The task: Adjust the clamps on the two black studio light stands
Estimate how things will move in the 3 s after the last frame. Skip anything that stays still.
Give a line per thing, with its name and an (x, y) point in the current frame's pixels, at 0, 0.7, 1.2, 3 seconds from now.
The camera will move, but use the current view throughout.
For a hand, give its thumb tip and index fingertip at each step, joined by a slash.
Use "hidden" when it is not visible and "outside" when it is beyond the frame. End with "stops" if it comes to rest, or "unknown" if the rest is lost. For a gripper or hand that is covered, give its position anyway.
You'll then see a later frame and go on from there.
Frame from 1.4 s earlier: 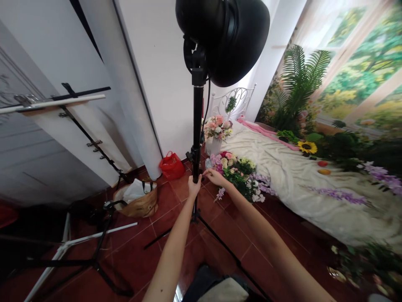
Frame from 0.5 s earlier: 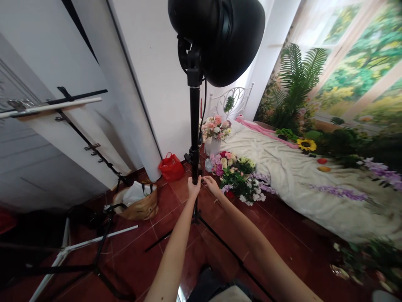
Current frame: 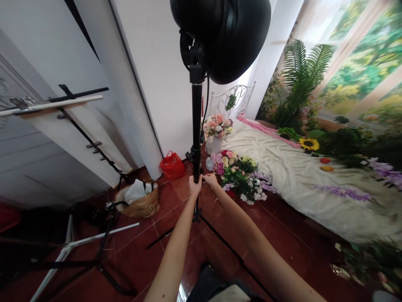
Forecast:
left hand: (202, 176)/(198, 178) (202, 176)/(198, 177) (202, 175)/(199, 177) (361, 280)/(351, 272)
right hand: (201, 173)/(203, 175) (206, 179)/(202, 177) (205, 176)/(202, 178) outside

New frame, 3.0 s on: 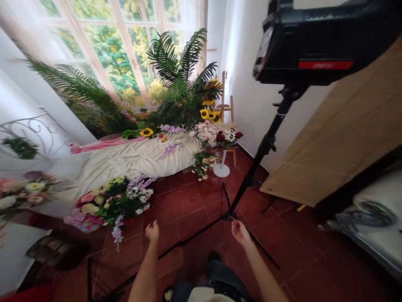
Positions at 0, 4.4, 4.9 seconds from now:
black light stand with red-striped LED light: (266, 144) (259, 154) (259, 154)
left hand: (164, 213)/(162, 214) (257, 179)/(253, 170) (261, 176)/(254, 171)
right hand: (235, 221)/(235, 222) (255, 159)/(258, 160) (262, 177)/(266, 170)

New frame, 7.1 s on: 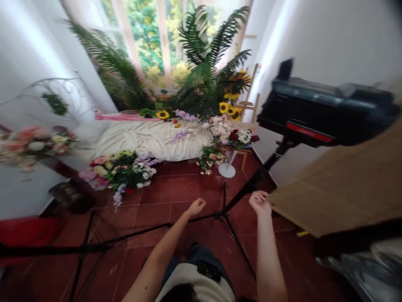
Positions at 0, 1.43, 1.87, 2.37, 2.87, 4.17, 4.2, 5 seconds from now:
black light stand with round reflector lamp: (25, 251) outside outside outside outside outside outside outside
left hand: (206, 204)/(205, 204) outside outside outside outside outside outside outside
right hand: (260, 196)/(267, 196) (28, 256)/(35, 257) outside unknown

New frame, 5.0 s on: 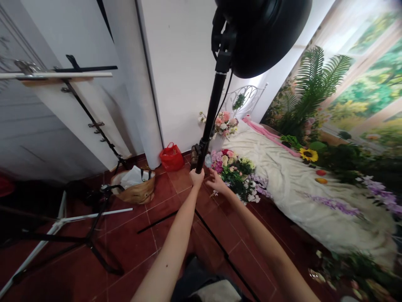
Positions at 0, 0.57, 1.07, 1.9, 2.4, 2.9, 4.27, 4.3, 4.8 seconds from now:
black light stand with round reflector lamp: (211, 115) (211, 111) (211, 109) (204, 149) (204, 148) (204, 148) (202, 145) (201, 144) (195, 139)
left hand: (202, 169)/(202, 172) (206, 171)/(203, 172) (203, 180)/(199, 178) (202, 180)/(199, 174) (204, 179)/(199, 174) (204, 180)/(198, 175) (204, 179)/(199, 172) (204, 179)/(199, 172) (208, 181)/(199, 176)
right hand: (206, 183)/(208, 168) (198, 145)/(203, 139) (199, 145)/(202, 138) (195, 174)/(198, 166) (205, 172)/(205, 172) (205, 171)/(203, 171) (217, 188)/(215, 192) (217, 188)/(215, 192) outside

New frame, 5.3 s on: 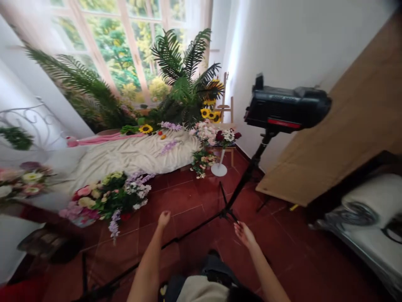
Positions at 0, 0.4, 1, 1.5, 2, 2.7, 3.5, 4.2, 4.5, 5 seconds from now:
black light stand with red-striped LED light: (256, 159) (256, 159) (258, 152) (257, 153) (257, 151) (272, 124) (269, 128) (266, 128) stops
left hand: (172, 210)/(170, 211) (248, 171)/(243, 165) (260, 170)/(256, 167) stops
right hand: (239, 223)/(239, 222) (260, 184)/(259, 184) (262, 179)/(263, 177) (263, 174)/(261, 177) (252, 167)/(253, 165) (263, 135)/(260, 138) (267, 165)/(267, 162) (262, 176)/(262, 178) stops

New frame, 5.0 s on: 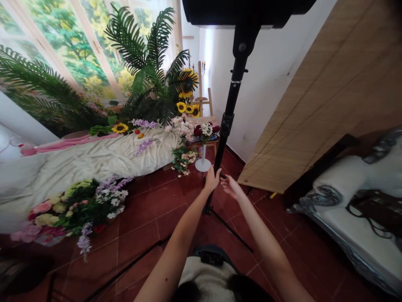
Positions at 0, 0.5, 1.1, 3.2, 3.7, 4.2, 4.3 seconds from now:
left hand: (220, 170)/(219, 168) (220, 170)/(219, 168) (221, 170)/(219, 168) outside outside outside outside
right hand: (226, 175)/(223, 180) (225, 179)/(225, 177) (226, 174)/(225, 181) outside outside outside outside

